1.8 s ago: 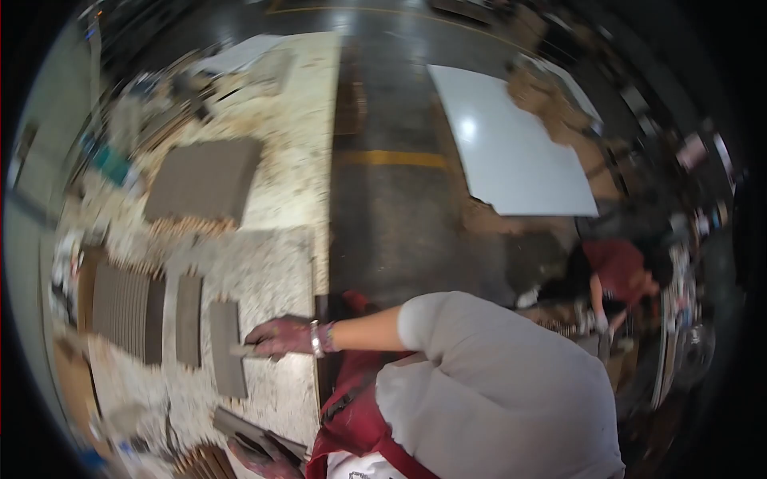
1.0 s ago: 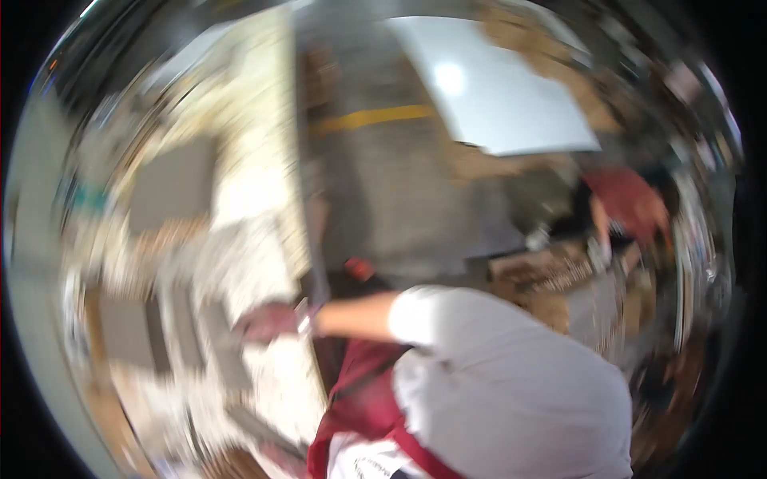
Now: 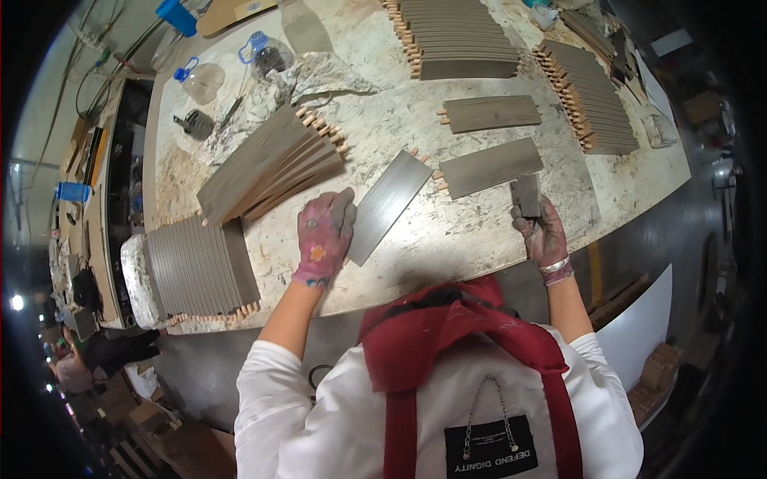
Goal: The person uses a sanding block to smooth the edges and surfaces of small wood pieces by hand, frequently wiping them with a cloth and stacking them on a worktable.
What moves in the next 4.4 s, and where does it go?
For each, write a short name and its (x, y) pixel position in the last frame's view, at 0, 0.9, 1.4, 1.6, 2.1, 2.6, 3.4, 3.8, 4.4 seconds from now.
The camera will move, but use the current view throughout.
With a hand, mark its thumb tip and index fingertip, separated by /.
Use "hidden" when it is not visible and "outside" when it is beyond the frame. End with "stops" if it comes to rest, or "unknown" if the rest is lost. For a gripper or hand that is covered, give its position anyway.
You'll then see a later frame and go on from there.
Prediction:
grey sanding block: (529, 196) (419, 186) (433, 157) (409, 218) (407, 245) (422, 266) (402, 285) (416, 284) (471, 221)
grey wood slat with dowels: (389, 206) (380, 225) (363, 239) stops
left hand: (351, 214)/(351, 192) (377, 248)/(380, 215) (413, 254)/(415, 227) (304, 325)/(276, 312) unknown
right hand: (546, 204)/(529, 189) (429, 189)/(431, 175) (454, 149)/(435, 139) (423, 210)/(403, 198) (426, 243)/(400, 229) (438, 260)/(407, 245) (421, 281)/(394, 276) (431, 289)/(402, 276) (490, 234)/(467, 213)

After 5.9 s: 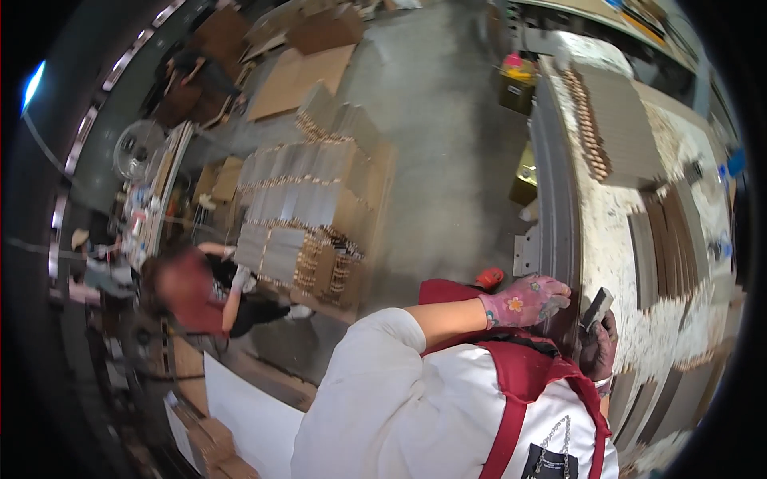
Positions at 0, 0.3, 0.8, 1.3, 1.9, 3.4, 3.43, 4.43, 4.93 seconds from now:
grey sanding block: (597, 309) (596, 299) (597, 299) (600, 298) (603, 299) (616, 345) (617, 342) (619, 303) (630, 277)
grey wood slat with dowels: (644, 260) (644, 260) (644, 260) (644, 260) (644, 260) (644, 260) (644, 260) (525, 294) (475, 272)
left hand: (551, 311)/(567, 302) (534, 316)/(552, 305) (521, 319)/(530, 306) (518, 309)/(527, 301) (515, 312)/(516, 308) (611, 227)/(626, 210) (608, 230)/(624, 215) (510, 313)/(516, 271) (462, 306)/(469, 270)
right hand: (602, 325)/(595, 303) (601, 314)/(598, 293) (608, 316)/(602, 294) (610, 317)/(603, 297) (612, 318)/(605, 296) (616, 359)/(614, 343) (618, 355)/(616, 339) (624, 325)/(625, 301) (637, 290)/(625, 274)

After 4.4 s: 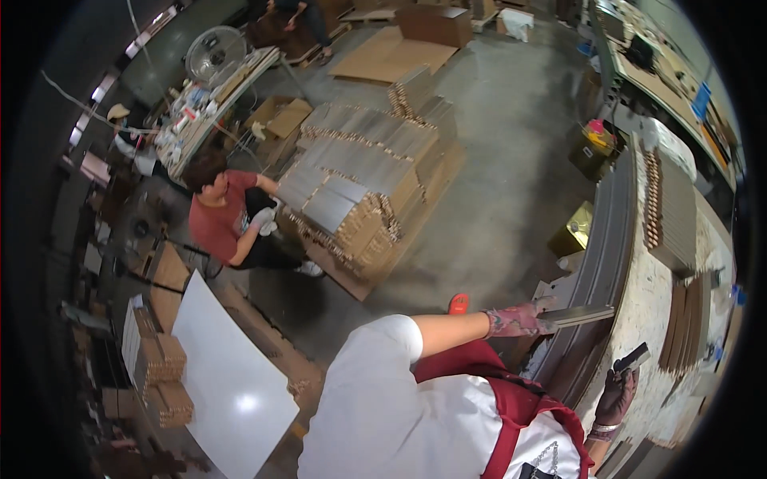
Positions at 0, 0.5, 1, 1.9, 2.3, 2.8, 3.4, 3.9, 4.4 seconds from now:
grey sanding block: (632, 358) (643, 342) (644, 345) (641, 358) (639, 347) (634, 335) (648, 339) (645, 359) (642, 368)
grey wood slat with dowels: (573, 316) (534, 286) (534, 257) (537, 273) (495, 181) (562, 263) (620, 320) stops
left hand: (548, 333)/(560, 300) (504, 315)/(518, 285) (515, 289)/(526, 271) (510, 292)/(519, 268) (479, 217)/(475, 188) (531, 276)/(550, 234) (607, 305)/(635, 305) (678, 264)/(683, 268) (700, 280)/(702, 283)
right hand: (631, 378)/(636, 358) (646, 354)/(640, 337) (647, 356)/(641, 340) (644, 364)/(640, 352) (640, 367)/(640, 350) (633, 349)/(630, 341) (648, 349)/(645, 339) (645, 366)/(641, 358) (644, 373)/(638, 368)

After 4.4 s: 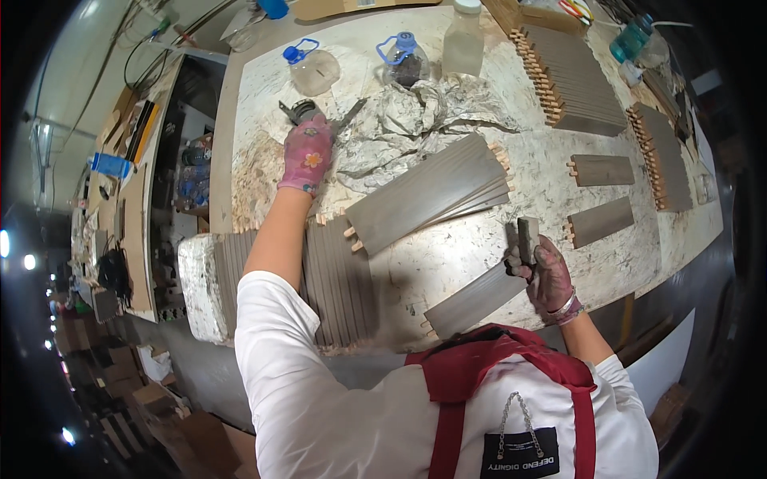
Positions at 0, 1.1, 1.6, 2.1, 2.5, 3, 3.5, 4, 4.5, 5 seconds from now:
grey sanding block: (527, 241) (542, 229) (543, 229) (544, 229) (544, 228) (555, 250) (572, 261) (574, 288) (574, 268) (514, 230)
stained white cloth: (417, 123) (417, 123) (417, 123) (417, 123) (417, 123) (417, 123) (417, 123) (420, 101) (154, 281) (475, 314)
left hand: (326, 138)/(327, 129) (454, 315)/(452, 305) (456, 311)/(452, 302) (455, 313)/(458, 300) (446, 313)/(449, 297) (297, 164)/(298, 147) (354, 120)/(353, 105) (360, 123)/(370, 98) (57, 307)/(47, 254) (474, 296)/(460, 272)
right hand: (543, 248)/(522, 237) (560, 236)/(538, 228) (558, 236)/(536, 227) (560, 235)/(537, 228) (562, 235)/(538, 228) (570, 257)/(547, 244) (588, 272)/(564, 256) (583, 305)/(571, 289) (596, 279)/(569, 261) (528, 233)/(509, 224)

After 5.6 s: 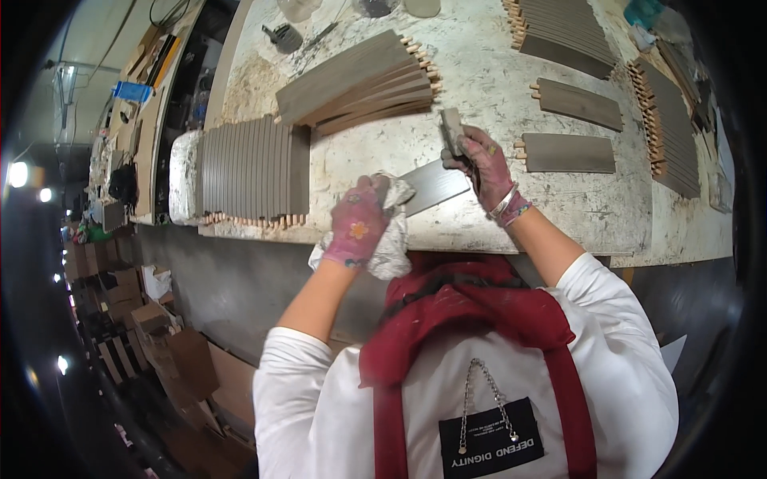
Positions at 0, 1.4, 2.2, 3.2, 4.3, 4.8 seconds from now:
grey sanding block: (453, 133) (529, 172) (542, 189) (522, 171) (305, 22) outside
grey wood slat with dowels: (419, 190) (425, 185) (264, 92) (368, 63) (344, 75) (357, 68)
stained white cloth: (378, 234) (274, 192) stops
left hand: (383, 215)/(380, 192) (423, 215)/(422, 160) (222, 74)/(281, 49) (354, 95)/(362, 43) (337, 112)/(317, 63) (346, 110)/(321, 56)
right hand: (463, 137)/(453, 131) (542, 182)/(526, 168) (554, 200)/(537, 186) (535, 186)/(521, 171) (324, 33)/(327, 24) outside

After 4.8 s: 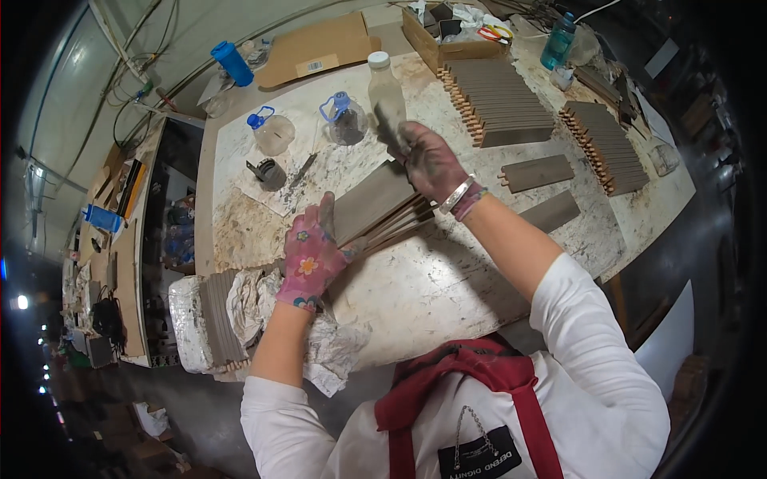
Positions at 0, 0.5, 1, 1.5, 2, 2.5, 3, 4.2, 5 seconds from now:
grey sanding block: (391, 129) (455, 139) (401, 153) (481, 126) (593, 215) (443, 266) (331, 269) (328, 296) (518, 282)
grey wood slat with dowels: (363, 204) (371, 200) (369, 201) (361, 203) (361, 207) (354, 208) (382, 211) (382, 212) hidden
left hand: (361, 245)/(327, 197) (364, 252)/(354, 209) (361, 254)/(376, 215) (375, 247)/(385, 219) (472, 273)/(476, 255) (322, 223)/(328, 196) (349, 218)/(352, 204) (342, 221)/(348, 209) (486, 265)/(479, 241)
right hand: (420, 118)/(411, 118) (459, 147)/(458, 126) (402, 163)/(401, 151) (490, 132)/(490, 119) (599, 219)/(595, 210) (467, 281)/(451, 244) (357, 290)/(331, 259) (350, 304)/(331, 270) (522, 300)/(521, 272)

